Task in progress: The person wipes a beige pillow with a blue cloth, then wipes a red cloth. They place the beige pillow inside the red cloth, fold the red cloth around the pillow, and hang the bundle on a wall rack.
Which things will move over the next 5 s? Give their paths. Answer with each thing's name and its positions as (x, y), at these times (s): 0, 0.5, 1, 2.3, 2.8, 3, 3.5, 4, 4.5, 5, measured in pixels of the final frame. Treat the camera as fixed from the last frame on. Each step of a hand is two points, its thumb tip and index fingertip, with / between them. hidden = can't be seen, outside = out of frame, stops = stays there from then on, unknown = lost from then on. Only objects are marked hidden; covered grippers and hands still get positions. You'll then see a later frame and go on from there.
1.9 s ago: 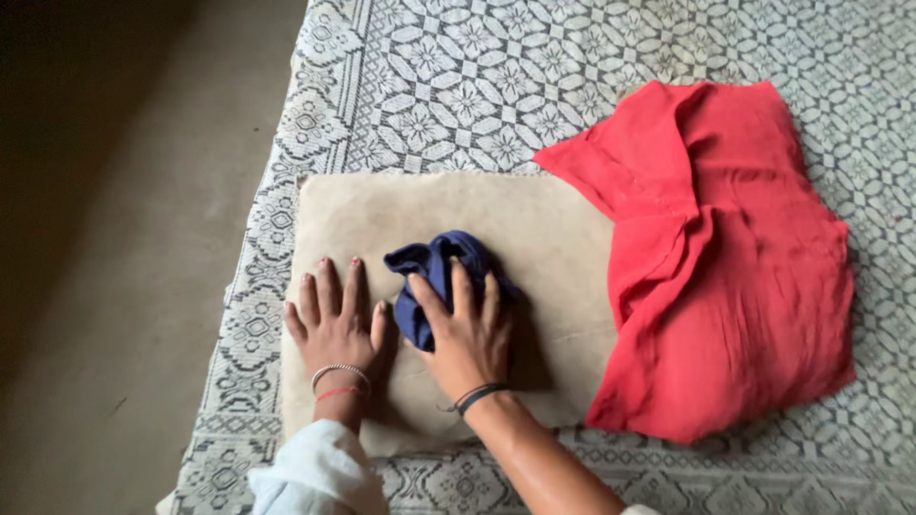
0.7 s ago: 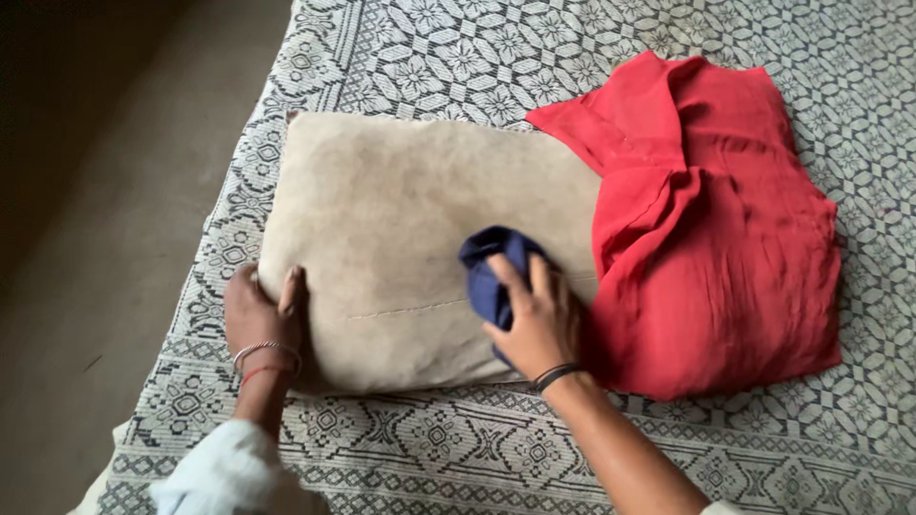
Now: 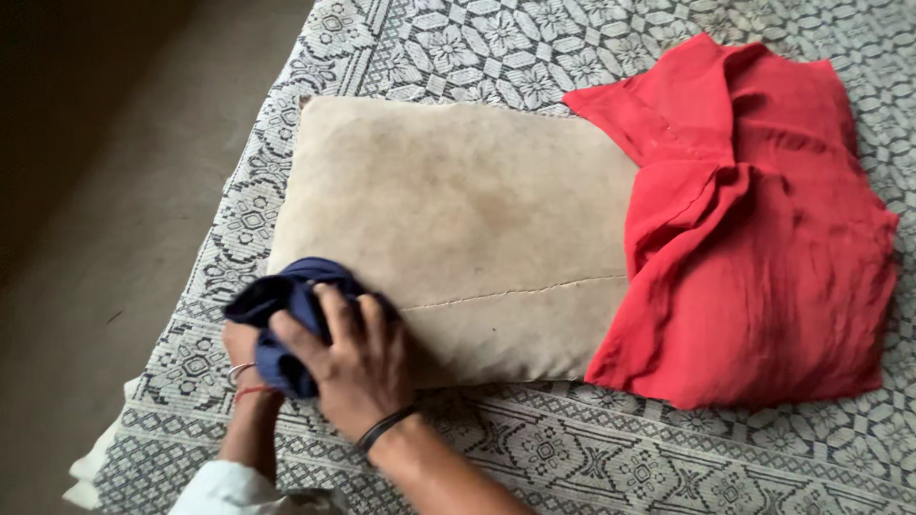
blue cloth: (301, 318) (576, 291) (438, 269) (511, 243) stops
red cloth cover: (751, 229) (751, 229) (751, 229) (747, 230) (791, 258) (777, 274) (820, 260) (821, 246) (840, 235) (808, 235)
left hand: (272, 295)/(274, 292) (267, 279)/(270, 302) (389, 249)/(357, 208) (703, 294)/(646, 259) (790, 331)/(712, 269) (751, 352)/(714, 326) (653, 241)/(643, 180) (659, 212)/(637, 131) (658, 210)/(640, 140) (615, 185)/(617, 147)
right hand: (310, 353)/(273, 316) (556, 328)/(569, 268) (435, 306)/(433, 254) (745, 346)/(749, 368) (881, 356)/outside (873, 389)/outside (694, 256)/(692, 214) (725, 224)/(711, 183) (681, 183)/(682, 140) (631, 170)/(650, 145)

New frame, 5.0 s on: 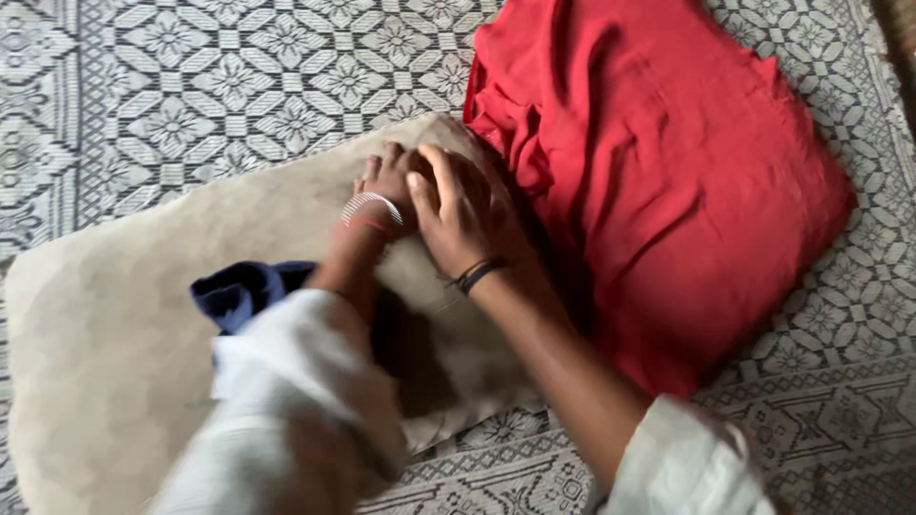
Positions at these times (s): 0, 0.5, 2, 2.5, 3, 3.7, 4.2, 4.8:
blue cloth: (258, 290) (284, 312) (427, 192) (137, 252) (350, 181) (245, 255) (195, 373) (412, 346)
left hand: (431, 193)/(420, 150) (211, 330)/(206, 288) (110, 330)/(22, 313) (74, 341)/(34, 332) (72, 340)/(28, 335) (84, 344)/(75, 370) (77, 378)/(57, 379) (101, 471)/(104, 495)
right hand: (411, 186)/(422, 149) (235, 393)/(198, 300) (384, 178)/(389, 130) (75, 288)/(45, 247) (322, 182)/(309, 156) (202, 303)/(176, 268) (102, 435)/(86, 423) (357, 399)/(329, 364)

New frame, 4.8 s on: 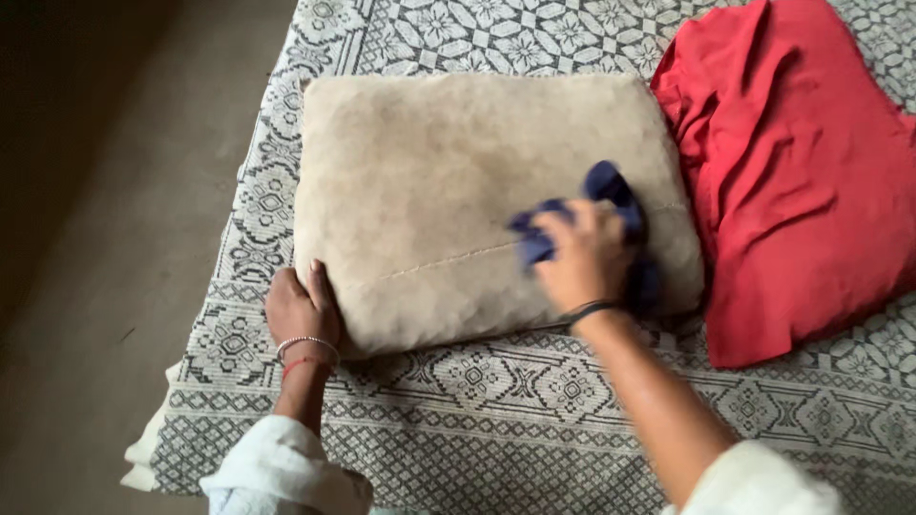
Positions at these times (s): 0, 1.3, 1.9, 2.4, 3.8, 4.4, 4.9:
beige pillow: (490, 207) (490, 207) (490, 207) (490, 207) (522, 184) (583, 204) outside
blue cloth: (590, 236) (492, 247) (600, 211) (609, 165) (603, 215) (577, 322) (538, 157)
left hand: (316, 263)/(303, 285) (368, 230)/(354, 194) (402, 245)/(358, 190) (403, 246)/(357, 193) (407, 122)/(374, 98) (559, 108)/(509, 51) unknown
right hand: (542, 260)/(536, 224) (447, 264)/(441, 238) (563, 243)/(567, 173) (593, 181)/(597, 115) (565, 224)/(579, 164) (596, 266)/(633, 214) outside

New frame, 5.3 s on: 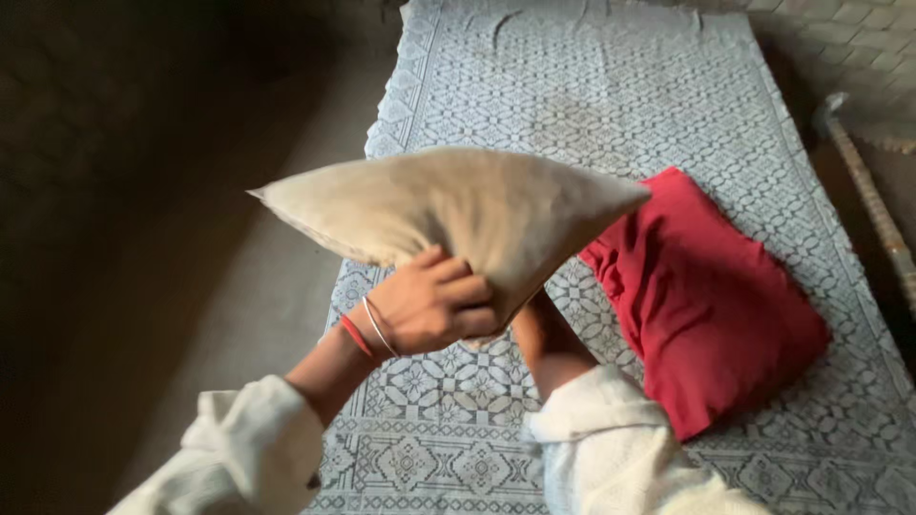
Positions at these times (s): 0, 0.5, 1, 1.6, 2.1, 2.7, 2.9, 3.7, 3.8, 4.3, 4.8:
beige pillow: (458, 222) (467, 300) (468, 315) (468, 315) (454, 330) (453, 318) stops
blue cloth: (538, 351) (585, 367) (490, 359) (456, 361) (560, 322) (497, 333) (540, 314) (500, 293) (518, 281) (615, 298) (472, 264)
left hand: (475, 326)/(484, 324) (458, 440)/(473, 428) (432, 397)/(399, 357) (415, 408)/(401, 417) (381, 409)/(372, 421) (440, 385)/(421, 355) (439, 386)/(421, 356) (449, 325)/(423, 296) stops
right hand: (492, 257)/(501, 234) (593, 333)/(624, 316) (475, 355)/(488, 314) (435, 390)/(425, 364) (543, 334)/(540, 302) (488, 363)/(474, 337) (528, 342)/(513, 315) (488, 319)/(473, 292) (507, 306)/(492, 280) (604, 305)/(602, 272) (464, 288)/(450, 272)

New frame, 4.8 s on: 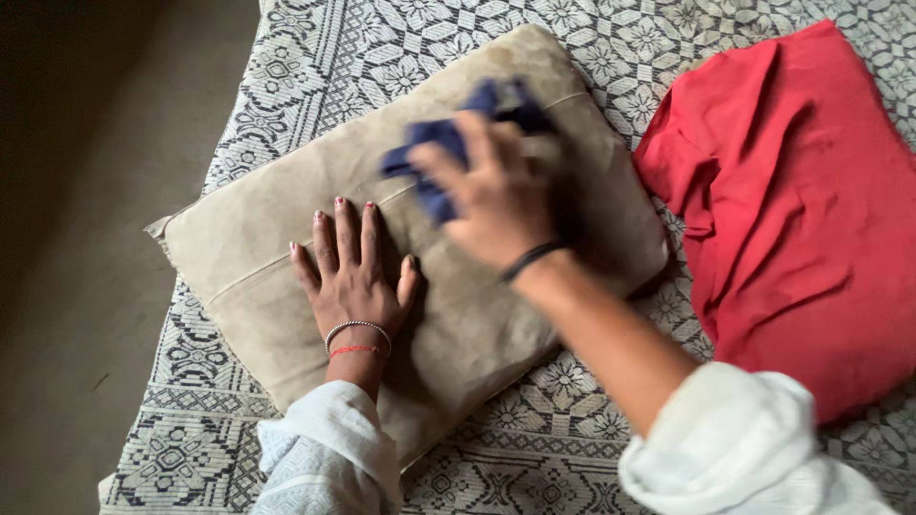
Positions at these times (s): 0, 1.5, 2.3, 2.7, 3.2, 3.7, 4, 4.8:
blue cloth: (465, 150) (408, 115) (343, 130) (464, 61) (547, 55) (620, 168) (523, 132) (607, 273)
left hand: (411, 264)/(365, 212) (216, 274)/(173, 251) (309, 201)/(260, 164) (318, 193)/(266, 162) (318, 194)/(267, 163) (321, 195)/(271, 165) (360, 218)/(322, 156) (377, 324)/(333, 278)
right hand: (444, 195)/(419, 161) (385, 143)/(363, 96) (319, 154)/(289, 109) (446, 78)/(423, 39) (524, 68)/(527, 14) (594, 155)/(624, 91) (490, 173)/(480, 115) (561, 275)/(578, 219)

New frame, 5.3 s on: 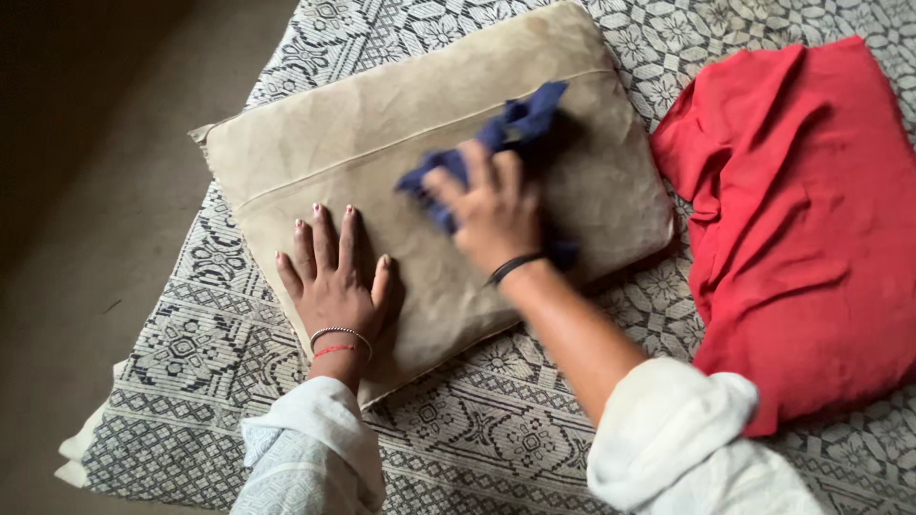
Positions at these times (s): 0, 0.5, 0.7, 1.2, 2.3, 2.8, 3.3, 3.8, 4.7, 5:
beige pillow: (441, 193) (441, 193) (441, 193) (441, 193) (441, 193) (441, 193) (441, 193) (441, 193) (421, 200) (433, 213)
blue cloth: (484, 164) (592, 144) (465, 150) (368, 115) (309, 273) (323, 305) (408, 266) (491, 315) (615, 265) (566, 334)
left hand: (389, 261)/(346, 209) (387, 269)/(326, 218) (368, 269)/(326, 224) (226, 205)/(223, 193) (187, 204)/(246, 208) (275, 302)/(272, 272) (322, 311)/(320, 319) (337, 304)/(317, 307) (321, 296)/(322, 278) (324, 329)/(313, 343)
right hand: (463, 203)/(435, 178) (550, 155)/(555, 96) (424, 187)/(400, 136) (326, 154)/(297, 86) (300, 334)/(243, 304) (283, 339)/(256, 325) (390, 315)/(368, 248) (477, 358)/(462, 308) (598, 236)/(635, 190) (560, 312)/(598, 267)

